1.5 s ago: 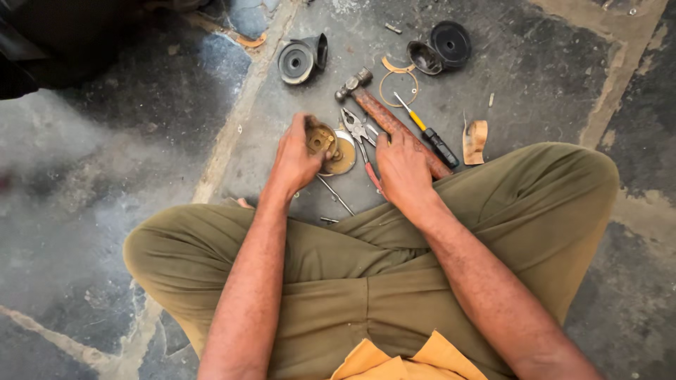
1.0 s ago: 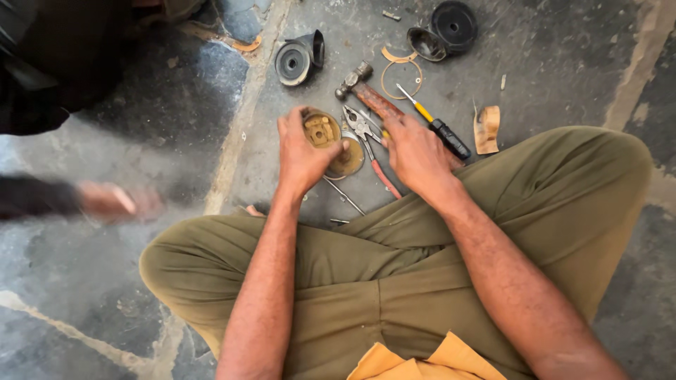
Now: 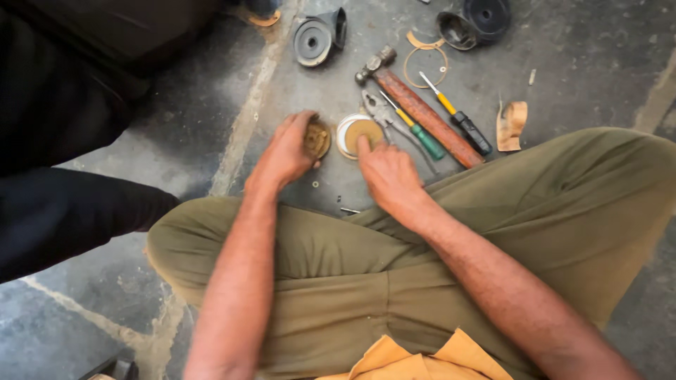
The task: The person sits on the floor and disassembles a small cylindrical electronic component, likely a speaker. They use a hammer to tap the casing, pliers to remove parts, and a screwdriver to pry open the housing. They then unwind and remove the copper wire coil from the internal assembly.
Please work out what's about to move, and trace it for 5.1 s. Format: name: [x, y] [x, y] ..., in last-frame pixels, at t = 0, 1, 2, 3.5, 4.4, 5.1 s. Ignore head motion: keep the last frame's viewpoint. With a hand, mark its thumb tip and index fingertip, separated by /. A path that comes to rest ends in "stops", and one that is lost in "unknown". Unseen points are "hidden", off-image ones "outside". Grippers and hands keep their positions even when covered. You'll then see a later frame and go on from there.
thin steel chisel rod: [362, 163] [386, 109] [336, 130] [334, 121] [325, 121] [325, 117]
ball-peen hammer with wooden handle: [417, 110] [417, 110] [417, 110] [417, 110] [409, 108] [413, 86]
brass disc with centre stud: [364, 137] [342, 131] stops
left hand: [320, 162]/[315, 108] [304, 145]/[313, 114] [317, 136]/[321, 123] [320, 132]/[322, 116] [330, 130]/[319, 123] [332, 130]/[327, 122]
right hand: [379, 171]/[368, 149] [382, 128]/[377, 115] [336, 134]/[339, 127] [332, 135]/[333, 125] [369, 122]/[370, 102] [402, 90]/[412, 70]

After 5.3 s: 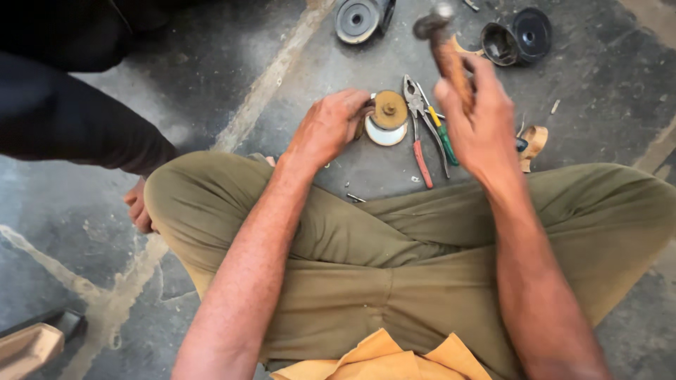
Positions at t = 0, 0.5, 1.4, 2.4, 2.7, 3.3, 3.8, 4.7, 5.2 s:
thin steel chisel rod: [370, 100] [368, 100] [368, 98] [367, 101] [369, 99] hidden hidden [353, 91] [355, 96]
ball-peen hammer with wooden handle: [456, 79] [410, 112] [433, 103] [406, 123] [435, 120] [389, 117] [393, 113] [449, 100] [445, 105]
left hand: [369, 113]/[367, 102] [367, 113]/[367, 102] [367, 110]/[366, 100] [363, 111]/[365, 102] [362, 110]/[362, 101] [364, 108]/[363, 100] [360, 106]/[361, 95] [358, 103]/[355, 99] [359, 110]/[357, 102]
right hand: [446, 85]/[461, 57] [404, 139]/[419, 79] [426, 130]/[452, 74] [404, 142]/[419, 87] [408, 146]/[422, 93] [392, 141]/[408, 81] [395, 146]/[410, 84] [442, 124]/[474, 63] [439, 129]/[469, 69]

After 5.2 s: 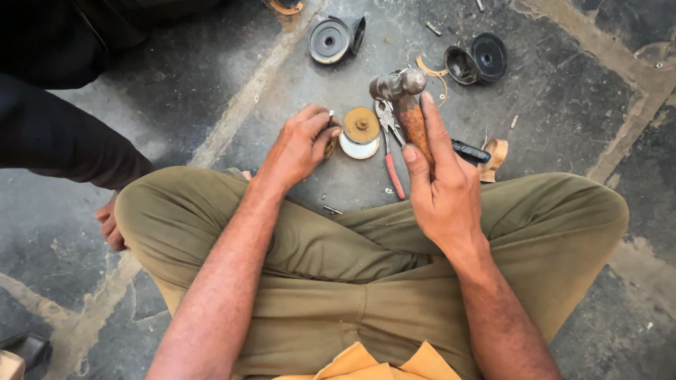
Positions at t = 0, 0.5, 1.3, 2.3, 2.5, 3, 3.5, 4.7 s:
thin steel chisel rod: [332, 118] [333, 121] [334, 124] [337, 129] [333, 124] [325, 116] [316, 108] [307, 114]
ball-peen hammer with wooden handle: [413, 125] [405, 127] [400, 126] [389, 145] [367, 135] [357, 147] [430, 150] [425, 163]
left hand: [336, 131]/[334, 124] [339, 133]/[336, 128] [339, 135]/[335, 130] [330, 141]/[338, 131] [332, 138]/[333, 132] [325, 139]/[330, 127] [320, 119]/[319, 113] [312, 113]/[315, 109]
right hand: [409, 146]/[432, 94] [403, 149]/[425, 98] [398, 151]/[418, 99] [390, 174]/[399, 128] [373, 169]/[384, 114] [361, 178]/[364, 122] [433, 123]/[431, 96] [427, 135]/[422, 114]

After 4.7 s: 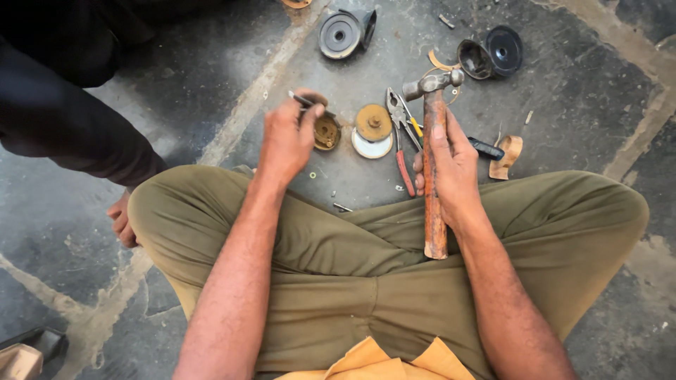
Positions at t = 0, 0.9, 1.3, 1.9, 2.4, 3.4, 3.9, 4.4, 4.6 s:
round brass-coloured horn housing: [324, 132] [336, 114] [336, 114] [339, 113] [342, 113] [333, 108] [333, 112] stops
thin steel chisel rod: [313, 107] [325, 104] [319, 101] [323, 105] [323, 106] [345, 119] [351, 117] [344, 114] [341, 113]
ball-peen hammer with wooden handle: [434, 156] [429, 157] [426, 159] [422, 160] [426, 158] [409, 134] [552, 125] [423, 126] [391, 131]
left hand: [319, 105]/[321, 101] [335, 111]/[332, 104] [334, 108]/[330, 103] [334, 111]/[334, 103] [332, 114]/[333, 105] [330, 129]/[348, 113] [330, 127]/[345, 110] [330, 124]/[340, 111] [329, 127]/[338, 117]
right hand: [436, 127]/[432, 104] [430, 129]/[426, 105] [427, 133]/[424, 108] [419, 133]/[419, 108] [426, 129]/[423, 107] [403, 162]/[429, 112] [467, 170]/[549, 103] [416, 149]/[444, 99] [388, 158]/[406, 107]

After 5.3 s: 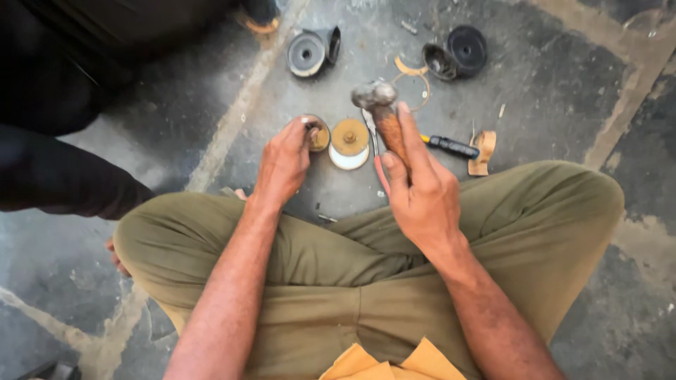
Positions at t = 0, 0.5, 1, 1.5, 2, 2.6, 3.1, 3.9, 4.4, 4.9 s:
round brass-coloured horn housing: [315, 133] [312, 131] [312, 132] [307, 129] [303, 127] [305, 124] [313, 128] [320, 145] [323, 155] [320, 159]
thin steel chisel rod: [309, 126] [315, 130] [315, 131] hidden hidden [312, 130] [318, 146] [328, 160] [336, 166] [340, 158]
ball-peen hammer with wooden handle: [390, 131] [374, 141] [369, 148] [349, 155] [344, 148] [353, 134] [393, 130] [398, 136] stops
left hand: [306, 133]/[312, 125] [305, 143]/[316, 129] [307, 143]/[316, 130] [308, 145]/[317, 131] [308, 143]/[320, 126] [306, 139]/[315, 123] [319, 149]/[320, 135] [323, 135]/[314, 127] [319, 117]/[315, 140] [302, 107]/[320, 143]
right hand: [385, 156]/[405, 108] [375, 162]/[387, 113] [371, 170]/[383, 121] [359, 185]/[362, 139] [348, 175]/[352, 127] [353, 159]/[363, 109] [360, 128]/[365, 88] [346, 195]/[331, 162] [341, 178]/[350, 182] [366, 148]/[364, 154]

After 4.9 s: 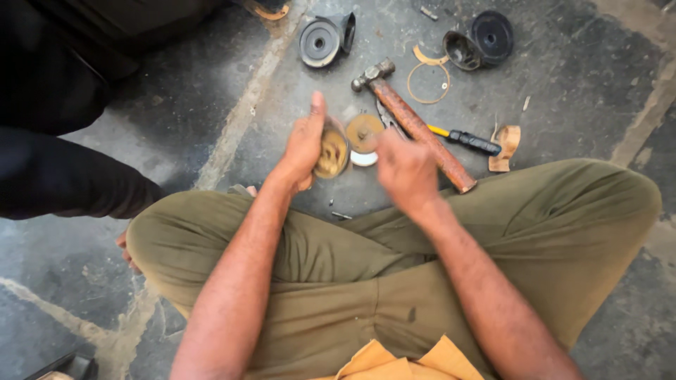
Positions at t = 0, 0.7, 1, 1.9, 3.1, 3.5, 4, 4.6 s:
round brass-coloured horn housing: [330, 151] [336, 142] [345, 149] [348, 145] [336, 115] [350, 121] [349, 127] [347, 120]
thin steel chisel rod: [350, 150] [357, 137] [347, 146] [333, 163] [363, 136] [366, 140] [413, 93] [374, 133]
left hand: [310, 96]/[330, 133] [322, 104]/[345, 118] [337, 111]/[360, 124] [342, 118]/[353, 125] [333, 100]/[334, 96] [341, 101]/[352, 99] [330, 100]/[353, 107] [336, 108]/[341, 95]
right hand: [377, 141]/[375, 147] [356, 155]/[359, 131] [348, 161]/[349, 142] [336, 179]/[355, 169] [375, 150]/[372, 136] [379, 150]/[376, 143] [424, 109]/[415, 99] [372, 139]/[371, 135]

